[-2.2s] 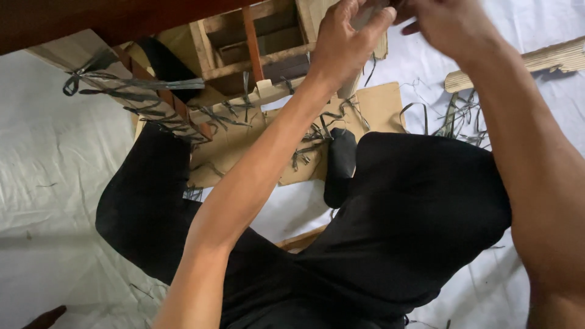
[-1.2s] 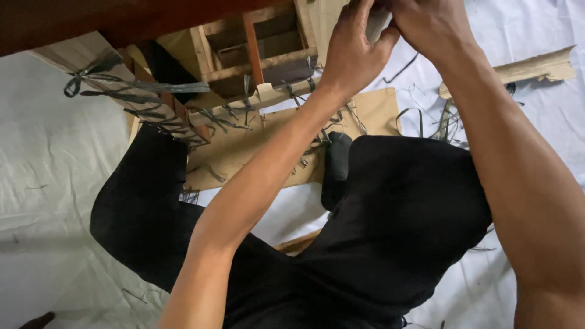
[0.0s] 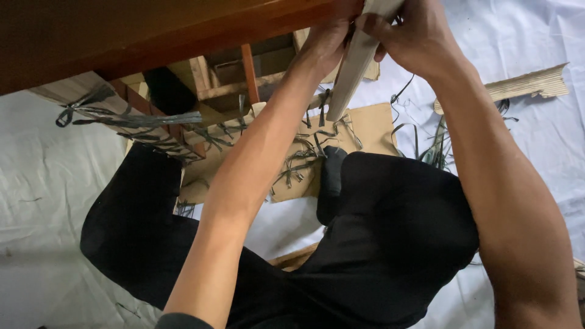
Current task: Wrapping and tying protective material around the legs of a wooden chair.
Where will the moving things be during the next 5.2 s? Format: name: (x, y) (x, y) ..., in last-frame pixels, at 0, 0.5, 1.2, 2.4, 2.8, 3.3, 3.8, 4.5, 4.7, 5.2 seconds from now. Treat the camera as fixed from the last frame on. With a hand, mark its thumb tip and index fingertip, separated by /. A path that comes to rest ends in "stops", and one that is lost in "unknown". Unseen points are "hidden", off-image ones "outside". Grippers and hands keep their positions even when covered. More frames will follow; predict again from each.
dark plastic tie string: (405, 86) (403, 87) (355, 14) (363, 9) (376, 4) (355, 15) (369, 33) (392, 8) (385, 10) (367, 16)
folded cardboard strip: (356, 60) (356, 61) (359, 55) (364, 61) (347, 72) stops
left hand: outside/(370, 4) (355, 21)/(355, 17) (336, 24)/(342, 27) (367, 33)/(373, 15) (370, 16)/(372, 3) (354, 25)/(356, 10) (366, 60)/(369, 52) (399, 25)/(397, 9) (373, 27)/(383, 2) (353, 25)/(351, 16)
right hand: (365, 19)/(369, 12) (368, 23)/(371, 17) (365, 18)/outside (388, 21)/(377, 18) (383, 33)/(391, 25) (390, 13)/(383, 8) (400, 19)/(400, 18) (379, 22)/(379, 19) (380, 10)/(371, 14) (384, 2)/(378, 11)

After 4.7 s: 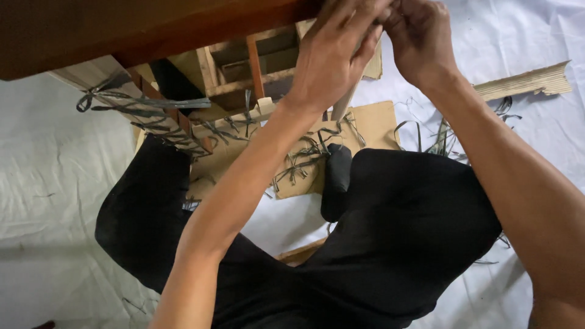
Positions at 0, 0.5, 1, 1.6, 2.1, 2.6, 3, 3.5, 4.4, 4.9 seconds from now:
dark plastic tie string: (390, 11) (373, 16) (374, 17) (377, 18) (373, 25) (378, 11) (392, 7) (384, 14) (382, 23) (381, 18)
left hand: (379, 26)/(389, 2) (359, 25)/(358, 17) (359, 23)/(361, 14) (361, 27)/(372, 1) (368, 12)/(364, 23) (362, 20)/(365, 13) (353, 13)/(356, 15) (346, 19)/(346, 19) (368, 43)/(367, 39) (369, 39)/(375, 15)
right hand: (385, 11)/(376, 15) (389, 4)/(383, 13) (383, 5)/(380, 14) (392, 16)/(383, 19) (382, 22)/(386, 14) (397, 17)/(397, 18) (424, 5)/(425, 12) (405, 7)/(401, 11) (394, 13)/(407, 20) (392, 23)/(400, 28)

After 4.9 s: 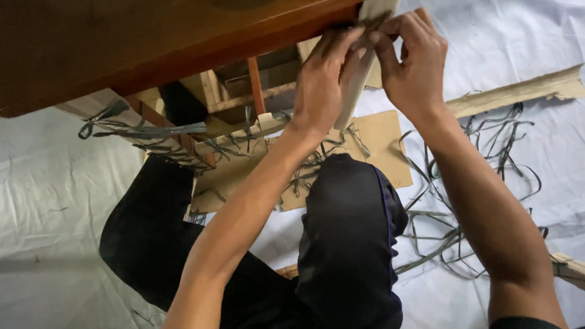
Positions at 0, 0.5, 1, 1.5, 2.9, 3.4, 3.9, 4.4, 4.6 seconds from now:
left hand: (356, 50)/(361, 28) (354, 54)/(358, 50) (366, 42)/(377, 22) (378, 44)/(373, 31) (365, 27)/(362, 40) (342, 50)/(344, 55) (308, 185)/(303, 173) (315, 182)/(307, 169) (308, 190)/(299, 176)
right hand: (379, 34)/(387, 38) (384, 30)/(389, 34) (384, 39)/(387, 33) (386, 35)/(387, 36) (388, 32)/(390, 35) (404, 56)/(408, 49) (374, 137)/(376, 134) (390, 139)/(389, 137) (395, 136)/(392, 133)

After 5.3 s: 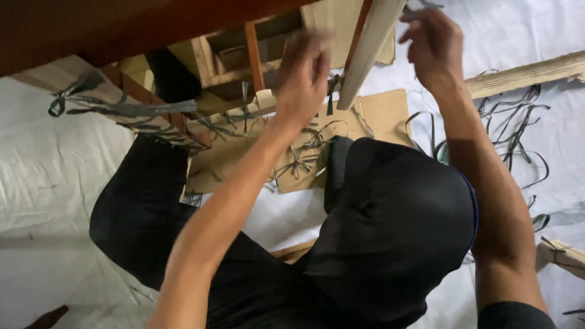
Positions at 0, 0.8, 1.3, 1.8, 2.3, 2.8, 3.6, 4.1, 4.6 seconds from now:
dark plastic tie string: (428, 7) (405, 22) (393, 30) (375, 30) (377, 26) (370, 35) (377, 47) (380, 35) (376, 26)
left hand: (327, 55)/(330, 36) (349, 4)/(344, 10) (329, 28)/(327, 37) (354, 60)/(347, 65) (368, 73)/(364, 71) (404, 55)/(396, 53) (373, 28)/(367, 30) (374, 23)/(377, 26) (374, 27)/(373, 27)
right hand: (421, 24)/(411, 21) (393, 8)/(386, 8) (409, 48)/(406, 55) (382, 51)/(387, 54) (385, 35)/(395, 28) (377, 57)/(376, 34) (380, 45)/(379, 41) (383, 34)/(388, 31) (391, 28)/(396, 28)

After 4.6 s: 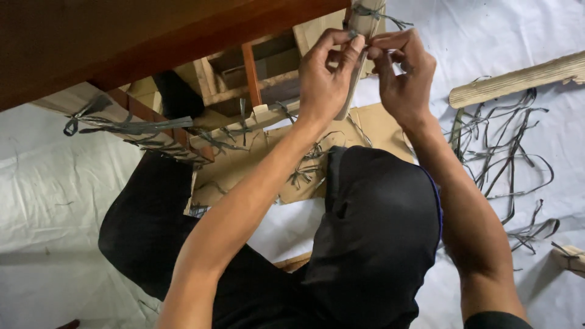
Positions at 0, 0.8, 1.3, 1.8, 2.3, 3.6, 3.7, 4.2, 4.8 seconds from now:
dark plastic tie string: (365, 42) (339, 23) (367, 58) (349, 57) (338, 41) (371, 51) (370, 52) (368, 46) (365, 38)
left hand: (361, 44)/(361, 44) (319, 51)/(325, 42) (370, 76)/(379, 49) (355, 75)/(360, 59) (324, 67)/(315, 53) (341, 39)/(350, 48) (354, 44)/(362, 35) (365, 37)/(361, 50) (339, 39)/(338, 52)
right hand: (377, 44)/(382, 44) (394, 52)/(388, 49) (370, 69)/(371, 64) (367, 55)/(360, 46) (381, 46)/(382, 44) (361, 53)/(362, 51) (362, 56)/(361, 54) (362, 56)/(368, 52) (397, 33)/(392, 41)

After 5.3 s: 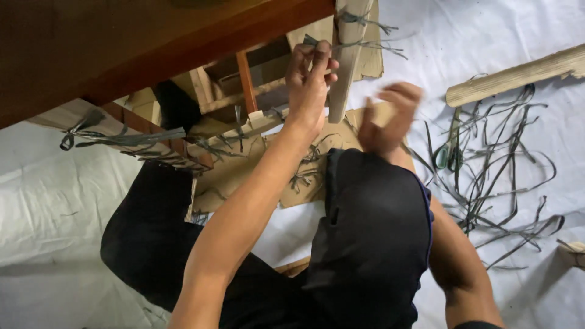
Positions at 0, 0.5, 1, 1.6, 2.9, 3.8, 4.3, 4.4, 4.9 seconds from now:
dark plastic tie string: (358, 44) (348, 54) (356, 54) (357, 52) (349, 51) (360, 62) stops
left hand: (326, 46)/(323, 56) (319, 46)/(323, 50) (349, 50)/(335, 47) (348, 50)/(346, 55) (342, 56)/(336, 53) (329, 67)/(323, 48) (290, 197)/(286, 184) (299, 196)/(295, 181) (322, 172)/(315, 158)
right hand: (382, 87)/(396, 86) (360, 53)/(365, 57) (371, 54)/(364, 64) (370, 56)/(360, 66) (357, 51)/(348, 67) (396, 81)/(390, 83) (351, 150)/(352, 155) (349, 154)/(348, 159) (363, 145)/(359, 152)

